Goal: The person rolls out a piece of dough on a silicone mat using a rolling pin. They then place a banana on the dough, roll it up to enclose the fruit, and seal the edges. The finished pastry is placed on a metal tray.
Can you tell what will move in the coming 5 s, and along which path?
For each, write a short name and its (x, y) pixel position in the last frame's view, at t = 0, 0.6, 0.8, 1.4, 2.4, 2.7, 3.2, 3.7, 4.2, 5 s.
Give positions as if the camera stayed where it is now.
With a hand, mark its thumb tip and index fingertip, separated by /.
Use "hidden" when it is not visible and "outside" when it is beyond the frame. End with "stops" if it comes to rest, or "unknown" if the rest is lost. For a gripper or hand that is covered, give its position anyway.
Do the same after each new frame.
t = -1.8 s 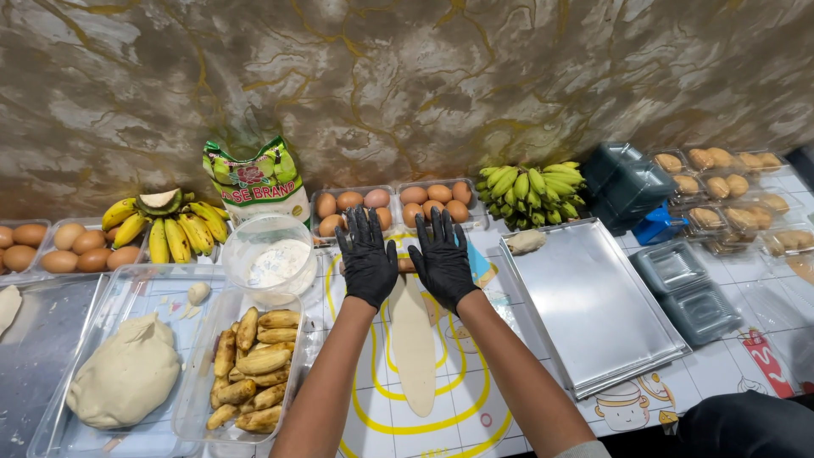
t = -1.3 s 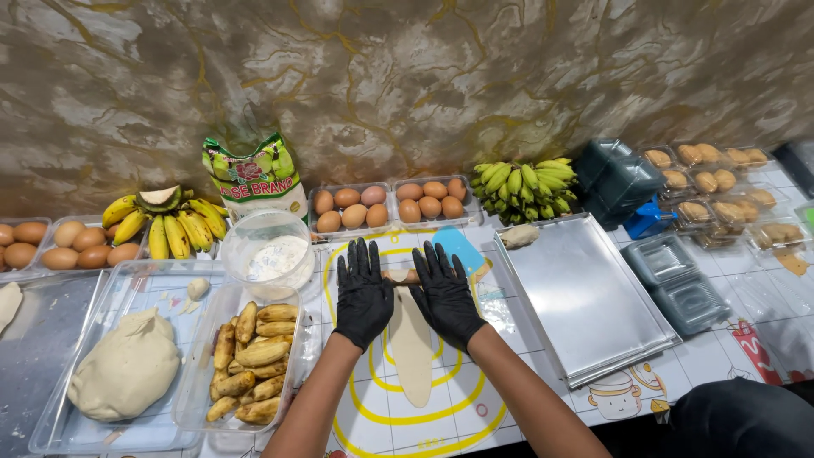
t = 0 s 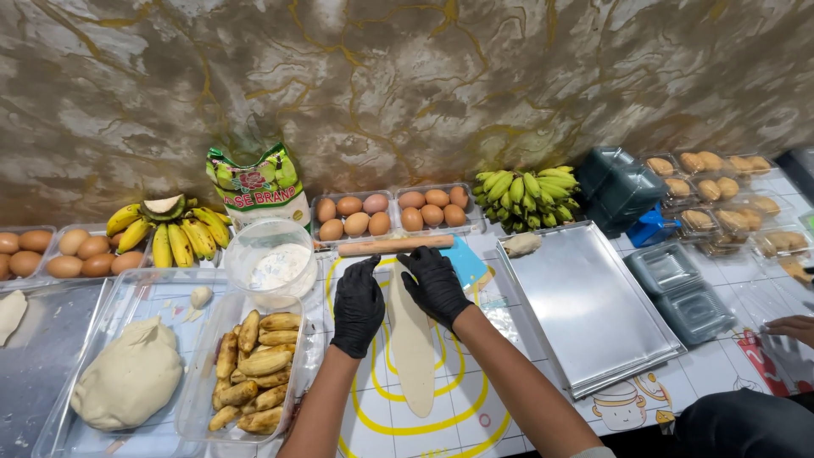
left hand: (372, 285)/(378, 256) (393, 283)/(391, 268) (402, 276)/(398, 273) (386, 271)/(393, 276) (411, 307)/(403, 289) (409, 310)/(404, 321) (413, 317)/(408, 299) (421, 331)/(406, 340) (422, 336)/(421, 340) (415, 349)/(409, 319)
right hand: (404, 274)/(400, 260) (392, 276)/(390, 259) (399, 276)/(400, 257) (401, 281)/(398, 276) (407, 272)/(406, 269) (407, 270)/(407, 269) (409, 270)/(409, 267) (415, 270)/(414, 265) (422, 272)/(419, 268) (424, 277)/(413, 279)

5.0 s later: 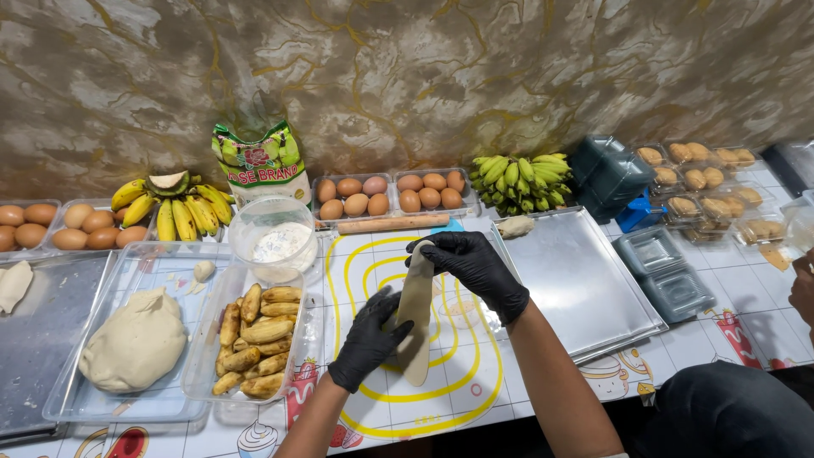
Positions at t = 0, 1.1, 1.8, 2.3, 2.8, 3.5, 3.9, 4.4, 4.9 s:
left hand: (412, 323)/(406, 296) (423, 371)/(430, 365) (430, 381)/(436, 372) (424, 397)/(430, 415) (410, 360)/(415, 355) (404, 279)/(392, 249) (387, 249)/(385, 234) (379, 253)/(387, 236) (403, 334)/(404, 297)
right hand: (422, 248)/(412, 251) (416, 220)/(406, 220) (399, 215)/(395, 217) (390, 234)/(401, 239) (391, 240)/(404, 239) (391, 240)/(400, 231) (396, 237)/(397, 228) (410, 269)/(399, 246) (418, 313)/(418, 277)

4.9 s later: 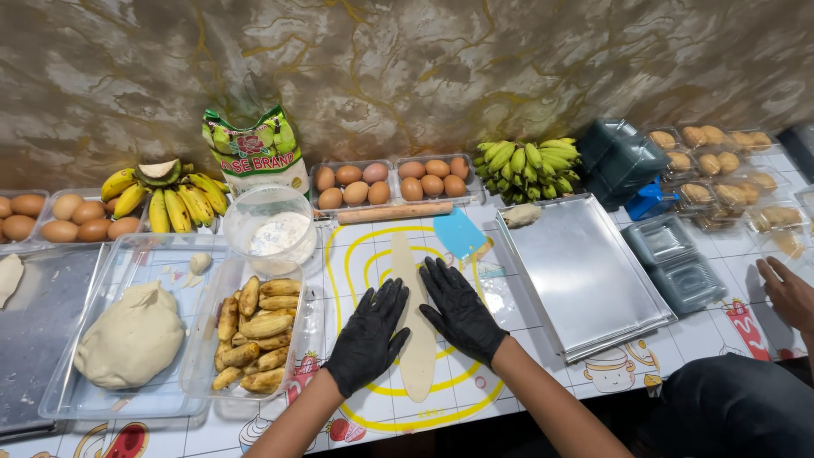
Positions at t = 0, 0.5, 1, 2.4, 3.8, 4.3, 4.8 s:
wooden rolling pin: (396, 212) (396, 212) (393, 215) (398, 263) (411, 294) (408, 287) (417, 336)
left hand: (406, 328)/(408, 291) (403, 334)/(402, 297) (399, 315)/(404, 283) (375, 291)/(368, 256) (398, 271)/(381, 239) (394, 254)/(379, 225) (402, 344)/(393, 319)
right hand: (422, 307)/(422, 270) (421, 335)/(415, 299) (420, 229)/(406, 212) (421, 264)/(414, 240) (420, 274)/(419, 242) (417, 257)/(419, 225) (440, 338)/(441, 310)

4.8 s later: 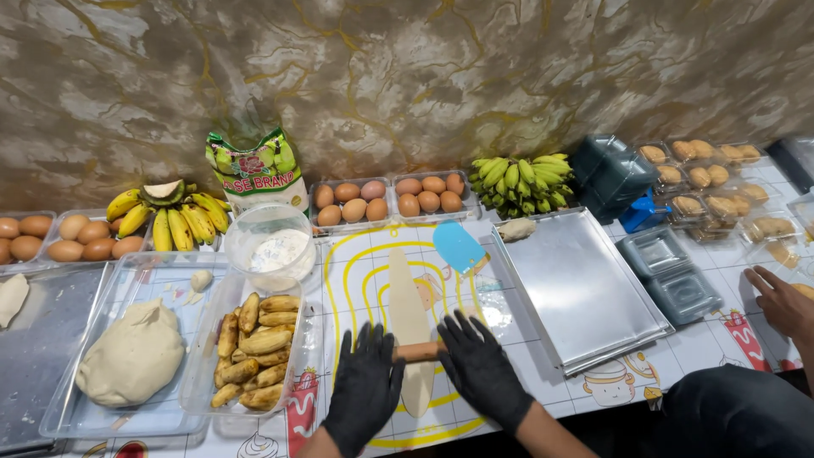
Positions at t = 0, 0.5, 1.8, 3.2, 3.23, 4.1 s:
wooden rolling pin: (416, 351) (417, 379) (413, 363) (409, 379) (409, 380) (409, 405)
left hand: (401, 359)/(392, 335) (401, 356)/(390, 318) (405, 401)/(406, 404) (389, 357)/(386, 321) (389, 363)/(386, 326) (389, 406)/(387, 365)
right hand: (439, 353)/(439, 325) (427, 351)/(428, 312) (430, 320)/(425, 300) (426, 349)/(429, 308) (427, 354)/(429, 313) (432, 390)/(430, 346)

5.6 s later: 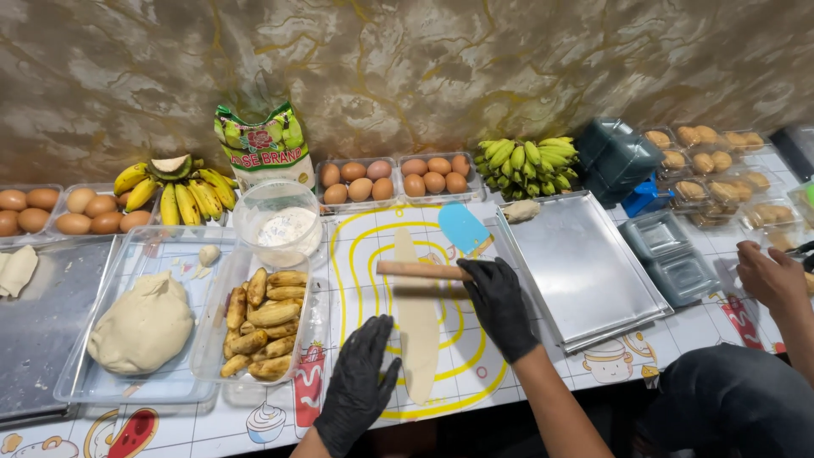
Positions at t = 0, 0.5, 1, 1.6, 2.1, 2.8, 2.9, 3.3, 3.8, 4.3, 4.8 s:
wooden rolling pin: (436, 271) (397, 213) (400, 206) stops
long strip of dough: (417, 316) (417, 316) (417, 316) (417, 316) (417, 316) (417, 316) (417, 316) (417, 316) (419, 298) stops
small peeled banana: hidden hidden (277, 309) (279, 312) (388, 326) (424, 379) (424, 381) (424, 380) (422, 378) (421, 377) (424, 370)
left hand: (396, 360)/(389, 319) (435, 391)/(431, 339) (367, 346)/(375, 317) (278, 329)/(285, 297) (400, 337)/(396, 309) (425, 392)/(426, 365) (422, 397)/(426, 365) (414, 391)/(420, 371) (413, 388)/(420, 369) (411, 388)/(417, 366) (418, 394)/(420, 362)
right hand: (467, 280)/(461, 260) (423, 218)/(412, 202) (416, 271)/(412, 240) (452, 262)/(439, 251) (453, 267)/(441, 260) (435, 385)/(435, 362) (435, 388)/(433, 365) (428, 407)/(437, 396) (429, 395)/(426, 394) (421, 394)/(415, 386) (427, 381)/(428, 370)

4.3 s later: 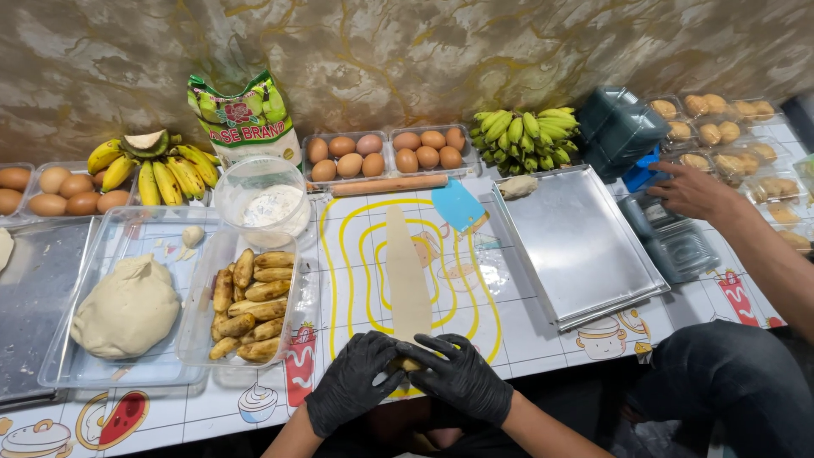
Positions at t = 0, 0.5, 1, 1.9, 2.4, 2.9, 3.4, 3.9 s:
small peeled banana: (411, 361) (413, 355) (413, 355) (413, 355) (411, 343) (412, 339) (411, 334) (413, 329)
left hand: (402, 370)/(408, 349) (409, 377)/(411, 345) (411, 364)/(409, 345) (403, 365)/(404, 342) (405, 347)/(400, 330) (404, 351)/(408, 324) (401, 344)/(398, 323) (405, 346)/(401, 311)
right hand: (411, 376)/(406, 369) (417, 365)/(418, 354) (408, 364)/(414, 342) (420, 367)/(418, 336) (421, 356)/(413, 331) (423, 347)/(418, 321) (426, 340)/(423, 316) (426, 336)/(421, 308)

